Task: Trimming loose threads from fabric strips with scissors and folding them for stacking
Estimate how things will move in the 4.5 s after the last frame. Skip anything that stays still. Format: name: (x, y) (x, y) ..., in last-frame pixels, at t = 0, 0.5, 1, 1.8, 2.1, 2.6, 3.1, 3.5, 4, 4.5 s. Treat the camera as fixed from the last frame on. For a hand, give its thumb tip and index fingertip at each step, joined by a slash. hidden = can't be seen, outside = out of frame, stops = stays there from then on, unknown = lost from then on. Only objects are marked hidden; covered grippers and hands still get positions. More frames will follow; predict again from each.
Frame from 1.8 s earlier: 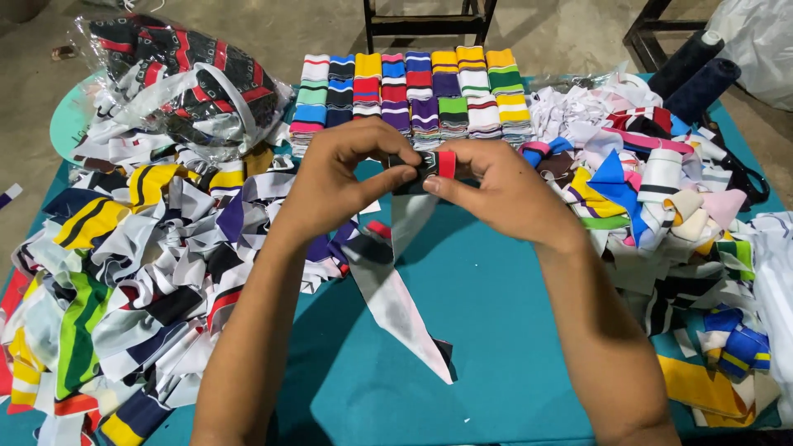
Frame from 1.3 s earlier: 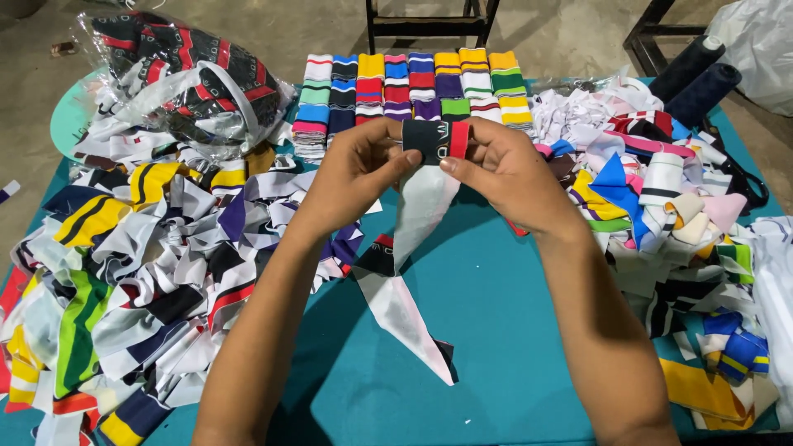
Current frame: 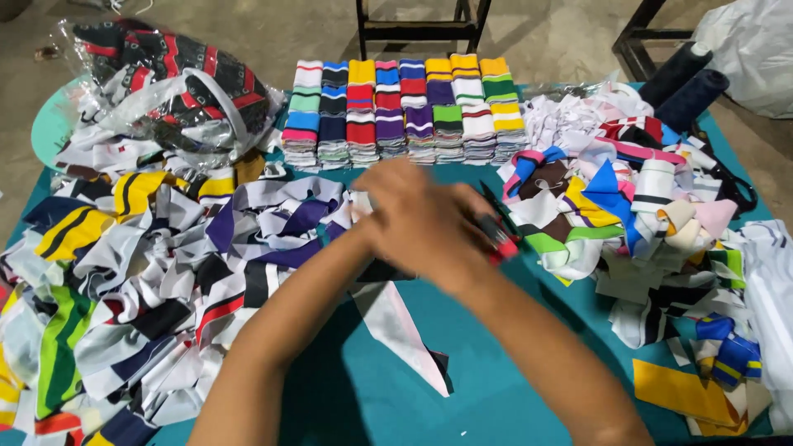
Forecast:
black and red printed fabric strip with white back: (390, 287) (484, 289) (498, 300) (489, 297) (487, 291) (411, 269) (406, 262) (409, 263) (409, 261) (409, 256)
left hand: (477, 233)/(481, 233) (524, 303)/(541, 312) (543, 308)/(558, 314) (534, 299)/(549, 301) (534, 294)/(548, 295) (429, 184)/(428, 174) (424, 193)/(424, 185) (415, 197)/(416, 183) (424, 195)/(426, 181) (417, 191)/(416, 189)
right hand: (357, 210)/(357, 187) (230, 399)/(260, 387) unknown

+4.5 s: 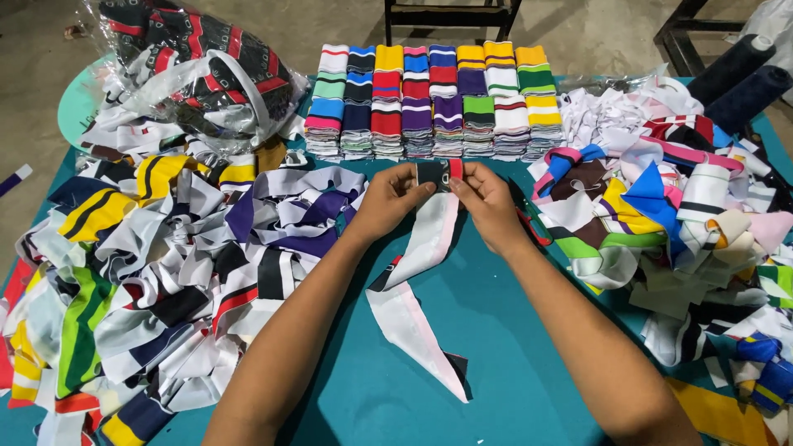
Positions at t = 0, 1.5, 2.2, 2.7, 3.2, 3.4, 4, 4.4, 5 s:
left hand: (433, 188)/(432, 186) (423, 175)/(431, 168) (440, 189)/(437, 177) (417, 179)/(436, 175) (432, 183)/(432, 168) (428, 179)/(433, 181) (431, 186)/(433, 175) (416, 181)/(432, 177) (433, 185)/(440, 179)

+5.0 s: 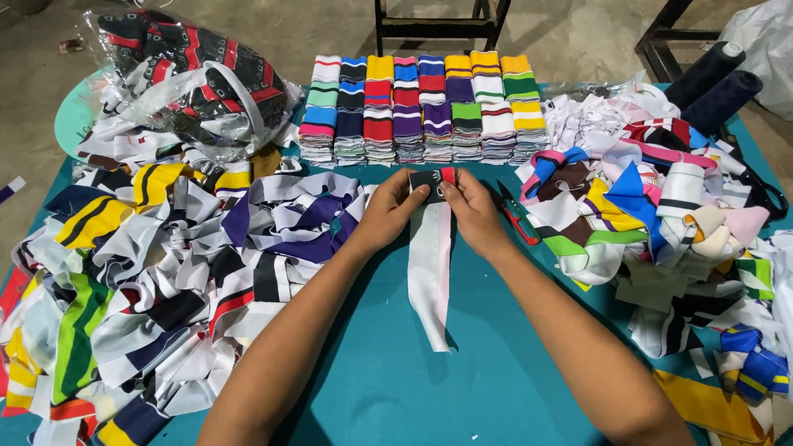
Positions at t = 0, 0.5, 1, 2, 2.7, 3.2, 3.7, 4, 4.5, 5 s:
black and red printed fabric strip with white back: (429, 248) (429, 248) (433, 241) (432, 236) (429, 230) (433, 231) (433, 219) (431, 214) (428, 206) (429, 203)
left hand: (426, 188)/(432, 182) (419, 187)/(431, 183) (431, 193)/(436, 176) (422, 185)/(427, 184) (431, 192)/(432, 183) (415, 184)/(426, 180) (426, 191)/(422, 165) (433, 193)/(436, 184) (410, 190)/(426, 177) (426, 191)/(428, 167)

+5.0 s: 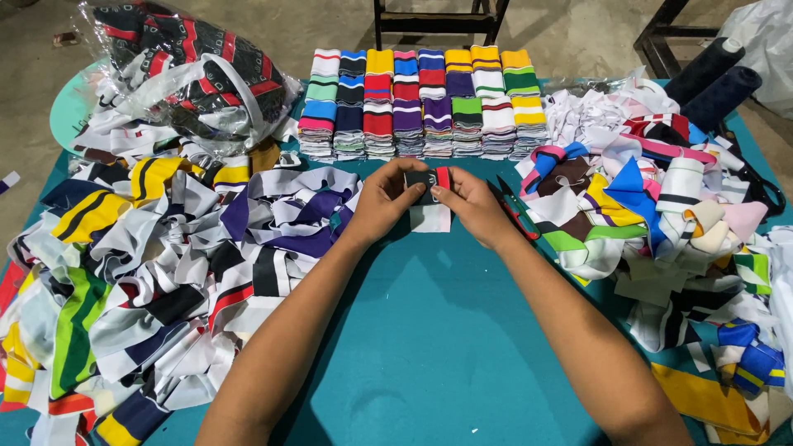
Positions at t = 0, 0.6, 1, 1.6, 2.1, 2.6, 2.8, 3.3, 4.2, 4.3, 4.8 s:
black and red printed fabric strip with white back: (429, 198) (433, 184) (438, 192) (436, 184) (431, 181) (431, 179) (432, 178) (422, 181) (335, 175) (336, 174) (326, 183)
purple and white fabric strip: (290, 213) (290, 213) (290, 213) (290, 213) (290, 213) (262, 211) (246, 213) (255, 210) stops
left hand: (426, 186)/(428, 162) (424, 188)/(426, 180) (412, 182)/(425, 172) (428, 190)/(426, 172) (426, 183)/(424, 178) (338, 176)/(329, 184) (301, 179)/(294, 184) (409, 193)/(405, 160) (327, 173)/(322, 165) (326, 172)/(322, 164) (318, 173)/(318, 167)
right hand: (432, 187)/(424, 176) (441, 179)/(439, 167) (459, 182)/(450, 172) (441, 184)/(442, 174) (440, 182)/(437, 178) (443, 180)/(440, 174) (443, 180)/(440, 175) (434, 186)/(429, 184) (429, 196)/(426, 190) stops

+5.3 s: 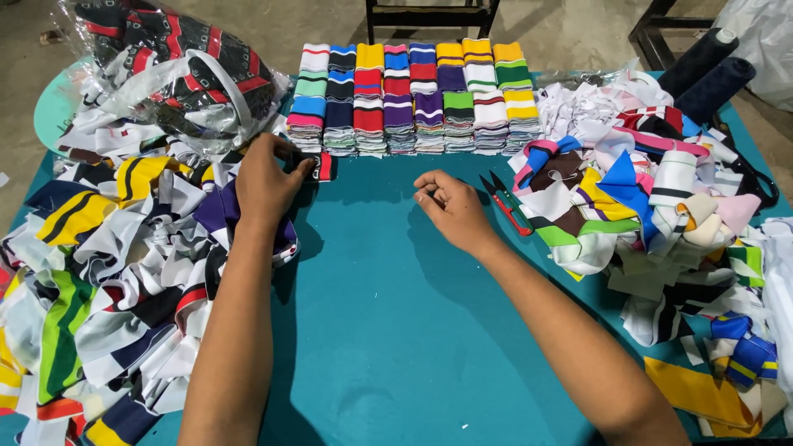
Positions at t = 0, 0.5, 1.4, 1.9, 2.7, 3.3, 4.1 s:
blue and pink fabric strip: (543, 151) (543, 151) (543, 151) (523, 156) (484, 159) (413, 93) (601, 164)
left hand: (307, 163)/(289, 152) (330, 181)/(325, 167) (336, 162)/(337, 150) (421, 204)/(424, 188) (377, 144)/(389, 172) (203, 63)/(222, 88) (379, 223)/(385, 198)
right hand: (424, 195)/(419, 188) (424, 195)/(419, 188) (486, 188)/(479, 184) (527, 149)/(521, 141) (559, 105)/(545, 100) (609, 116)/(594, 127) (577, 205)/(599, 179)

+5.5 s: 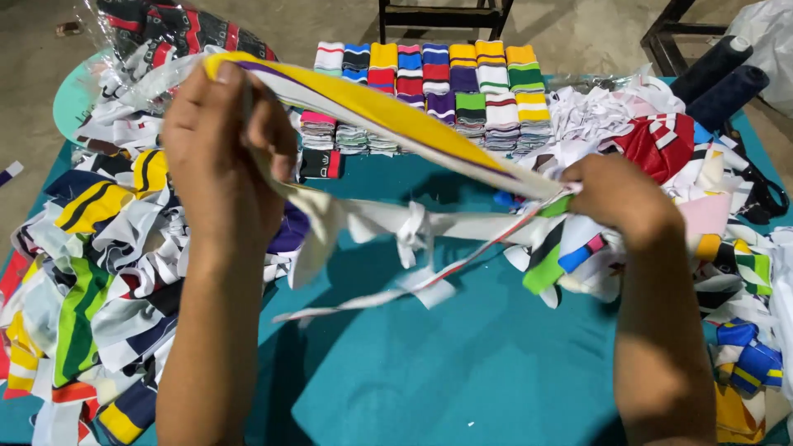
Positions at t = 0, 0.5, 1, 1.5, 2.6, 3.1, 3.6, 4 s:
yellow and white fabric strip with purple stripe: (372, 124) (361, 199) (415, 218) (434, 263) hidden hidden hidden (308, 248)
tangled bunch of multicoloured fabric scraps: (572, 242) (561, 231) (573, 211) (573, 211) (582, 227) (596, 199) (584, 200) (571, 220)
left hand: (233, 71)/(255, 97) (226, 77)/(246, 100) (363, 130)/(379, 125) (462, 295)/(465, 232) unknown
right hand: (576, 209)/(555, 185) (561, 214)/(545, 166) (437, 273)/(443, 266) (464, 225)/(447, 244) (572, 219)/(566, 167) (620, 207)/(646, 147) (610, 210)/(625, 152) (477, 232)/(499, 179)

